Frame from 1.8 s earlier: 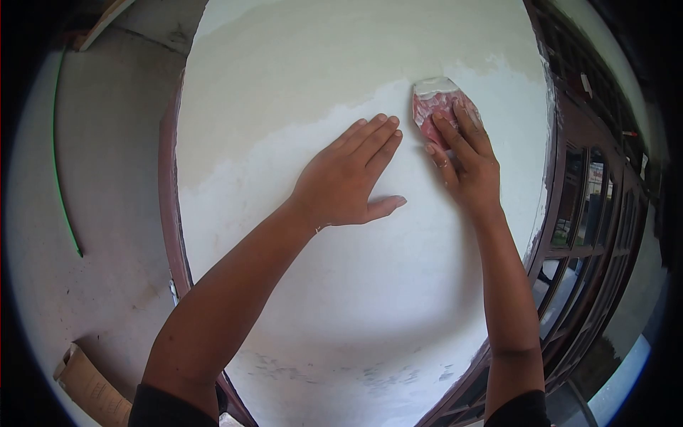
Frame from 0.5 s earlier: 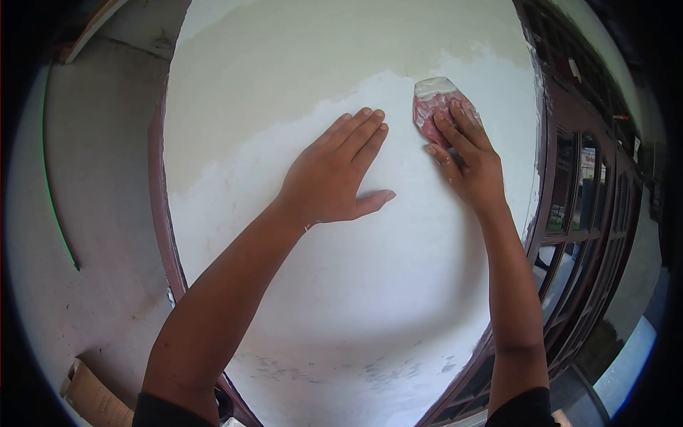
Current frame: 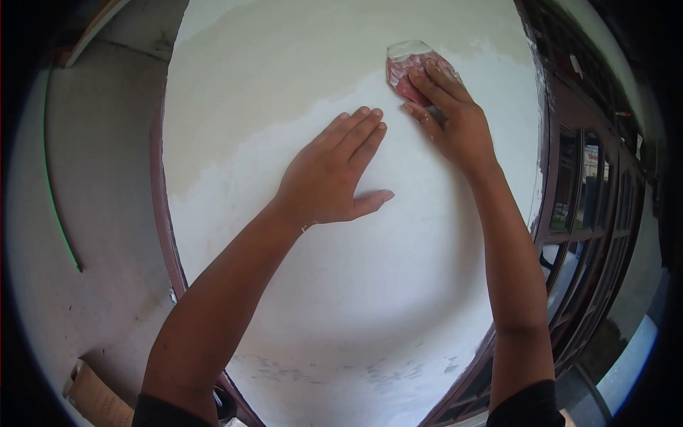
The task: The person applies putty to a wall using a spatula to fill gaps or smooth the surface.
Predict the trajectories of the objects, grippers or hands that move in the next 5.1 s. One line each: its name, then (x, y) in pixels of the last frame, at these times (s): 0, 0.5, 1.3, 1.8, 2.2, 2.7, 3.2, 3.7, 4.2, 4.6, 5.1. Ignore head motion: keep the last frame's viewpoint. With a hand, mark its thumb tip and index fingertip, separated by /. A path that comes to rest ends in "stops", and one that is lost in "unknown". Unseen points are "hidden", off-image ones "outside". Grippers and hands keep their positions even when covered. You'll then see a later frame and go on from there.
red plastic putty spatula: (418, 72) (475, 81) (500, 82) (490, 74) (450, 56) (462, 61) (471, 69) (505, 82) (489, 69) (536, 69) (494, 58)
right hand: (410, 109)/(416, 78) (491, 98)/(492, 86) (509, 75)/(506, 90) (497, 72)/(503, 89) (468, 53)/(470, 68) (479, 58)/(479, 70) (486, 64)/(482, 78) (514, 77)/(513, 91) (496, 63)/(510, 84) (543, 69)/(544, 79) (502, 84)/(495, 64)

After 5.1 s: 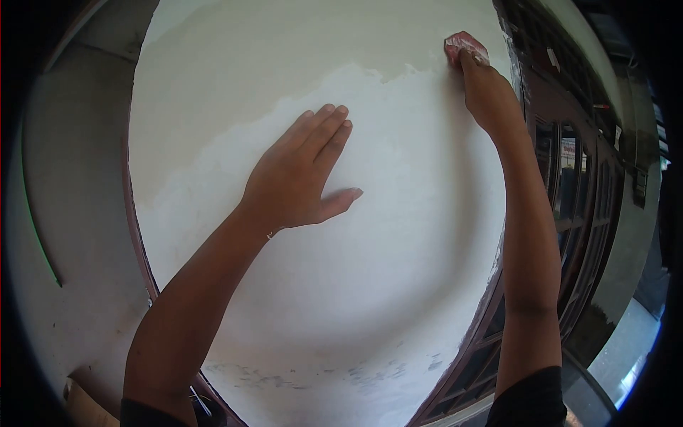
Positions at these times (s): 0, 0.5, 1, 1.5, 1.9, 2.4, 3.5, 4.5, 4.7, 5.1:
red plastic putty spatula: (467, 51) (485, 159) outside outside outside outside outside outside outside outside
left hand: (348, 184)/(349, 125) (343, 237)/(341, 176) outside outside unknown
right hand: (476, 77)/(469, 57) (494, 208)/(496, 168) outside outside outside outside outside outside outside outside

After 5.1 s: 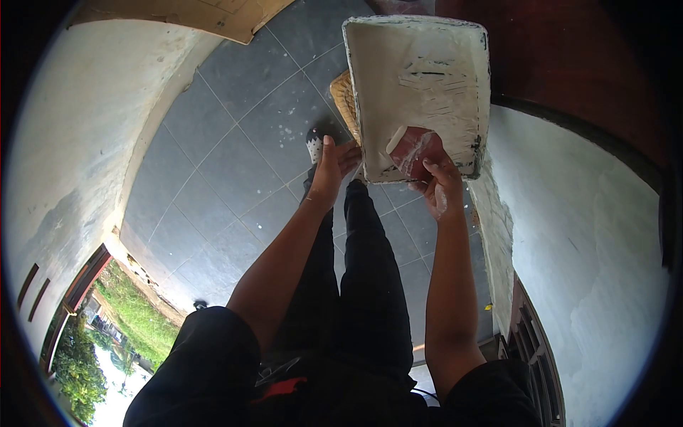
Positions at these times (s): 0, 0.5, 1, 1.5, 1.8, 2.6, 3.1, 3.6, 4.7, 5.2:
red plastic putty spatula: (416, 152) (417, 158) (458, 201) (540, 362) hidden hidden hidden hidden hidden hidden
left hand: (324, 135)/(355, 143) (324, 136)/(353, 146) (302, 169)/(344, 170) (337, 197)/(407, 190) unknown
right hand: (427, 161)/(425, 147) (453, 155)/(427, 146) (502, 204)/(470, 176) (568, 371)/(575, 339) unknown

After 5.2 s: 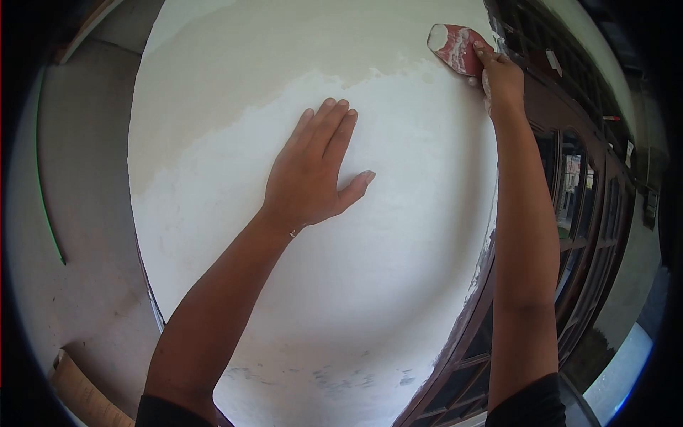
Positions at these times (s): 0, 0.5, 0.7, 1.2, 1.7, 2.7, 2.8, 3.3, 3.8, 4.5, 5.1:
red plastic putty spatula: (460, 49) (468, 46) (480, 41) (466, 46) (488, 70) (489, 73) (475, 62) (504, 72) (476, 81) (466, 64) (486, 75)
right hand: (477, 47)/(476, 55) (483, 44)/(486, 55) (491, 39)/(492, 50) (482, 44)/(483, 54) (501, 66)/(497, 79) (501, 66)/(498, 77) (493, 58)/(490, 70) (521, 70)/(520, 78) (484, 108)/(476, 86) (481, 65)/(484, 67) (494, 73)/(500, 75)

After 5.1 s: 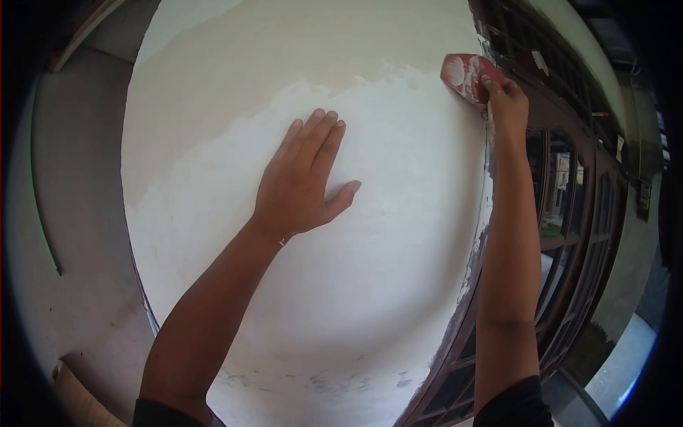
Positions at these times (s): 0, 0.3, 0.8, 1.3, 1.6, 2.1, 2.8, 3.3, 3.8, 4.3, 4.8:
red plastic putty spatula: (472, 78) (447, 67) (470, 75) (497, 91) (498, 88) (505, 90) (418, 58) (405, 68) (483, 111) (361, 406) outside
right hand: (479, 76)/(486, 78) (463, 64)/(468, 69) (478, 73)/(481, 77) (505, 88)/(504, 92) (506, 88)/(507, 92) (515, 85)/(513, 90) (439, 53)/(443, 58) (424, 66)/(431, 70) (497, 120)/(496, 124) (371, 411)/(369, 401) outside

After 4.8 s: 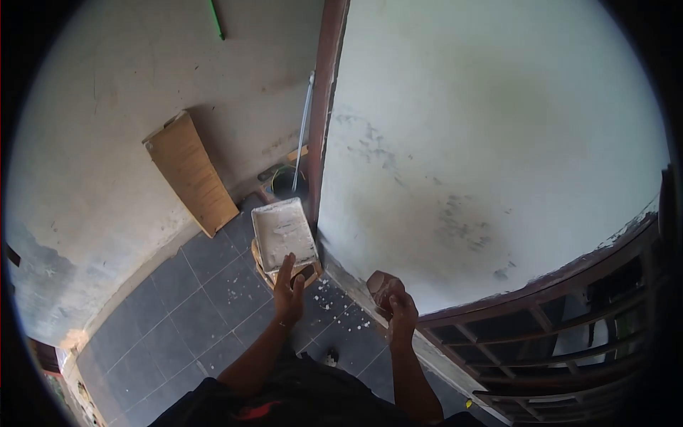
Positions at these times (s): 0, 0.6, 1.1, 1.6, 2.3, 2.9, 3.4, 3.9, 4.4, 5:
red plastic putty spatula: (385, 291) (278, 234) (280, 253) (279, 254) (275, 260) (275, 262) (278, 260) (281, 253) (281, 260) (275, 262)
left hand: (301, 276)/(291, 257) (239, 246)/(240, 248) (249, 250)/(249, 256) (249, 247)/(256, 254) (248, 253)/(260, 260) stops
right hand: (391, 296)/(392, 289) (279, 236)/(282, 233) (285, 242)/(288, 241) (282, 255)/(282, 255) (277, 259)/(278, 260) (277, 258)/(278, 260) (281, 254)/(283, 256) (281, 252)/(283, 252) (284, 256)/(285, 258) (277, 259)/(278, 260)

